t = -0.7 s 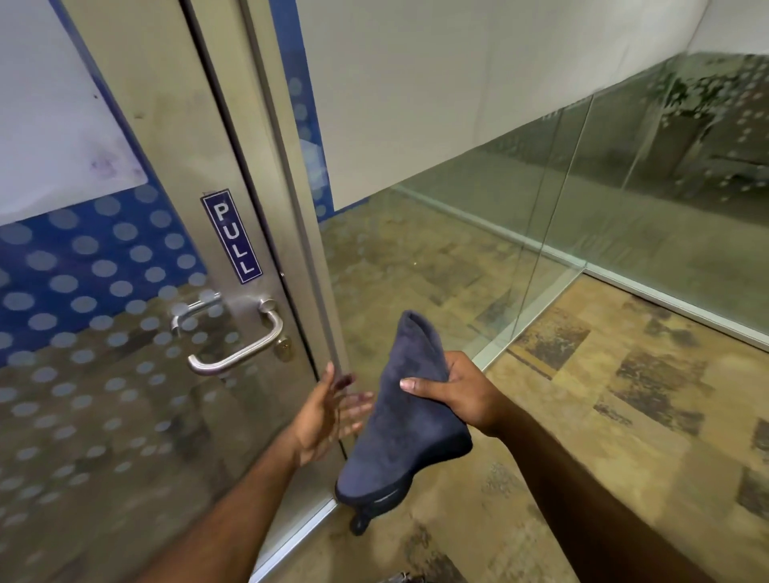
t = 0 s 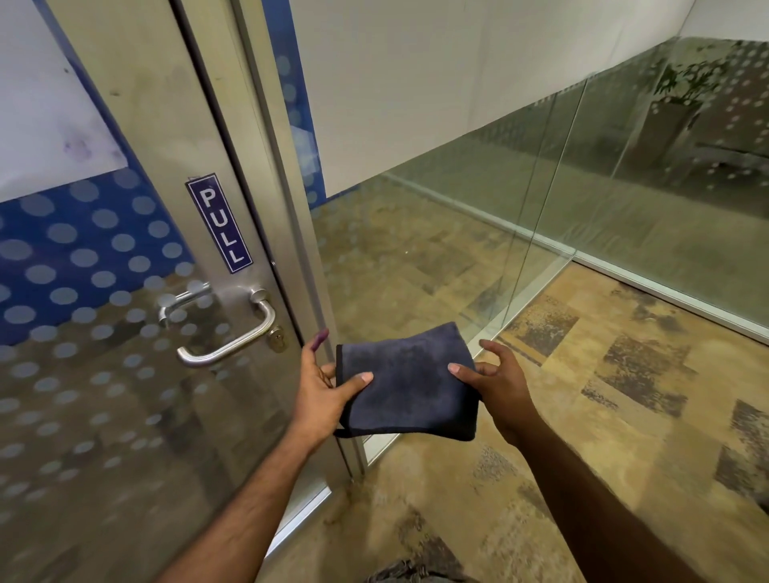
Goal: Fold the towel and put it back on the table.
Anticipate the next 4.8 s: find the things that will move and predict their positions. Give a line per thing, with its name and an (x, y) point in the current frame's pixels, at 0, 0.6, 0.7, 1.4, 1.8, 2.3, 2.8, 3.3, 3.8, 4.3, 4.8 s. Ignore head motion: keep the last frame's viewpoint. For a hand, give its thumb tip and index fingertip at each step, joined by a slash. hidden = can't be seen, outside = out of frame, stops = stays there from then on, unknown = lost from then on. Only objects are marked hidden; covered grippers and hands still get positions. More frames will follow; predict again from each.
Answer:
dark gray and green towel: (407, 385) (413, 367) (417, 365) (424, 352) (432, 359) (463, 385) (537, 474) outside outside outside outside
left hand: (367, 379)/(331, 335) (387, 389)/(376, 335) (384, 381)/(373, 340) (378, 335)/(378, 326) (388, 339)/(387, 330) (420, 373)/(418, 360) (488, 445)/(479, 437) outside outside outside outside
right hand: (450, 367)/(473, 344) (450, 392)/(448, 340) (455, 380)/(451, 348) (467, 328)/(460, 324) (466, 351)/(457, 336) (499, 376)/(490, 360) (585, 474)/(577, 444) outside outside outside outside

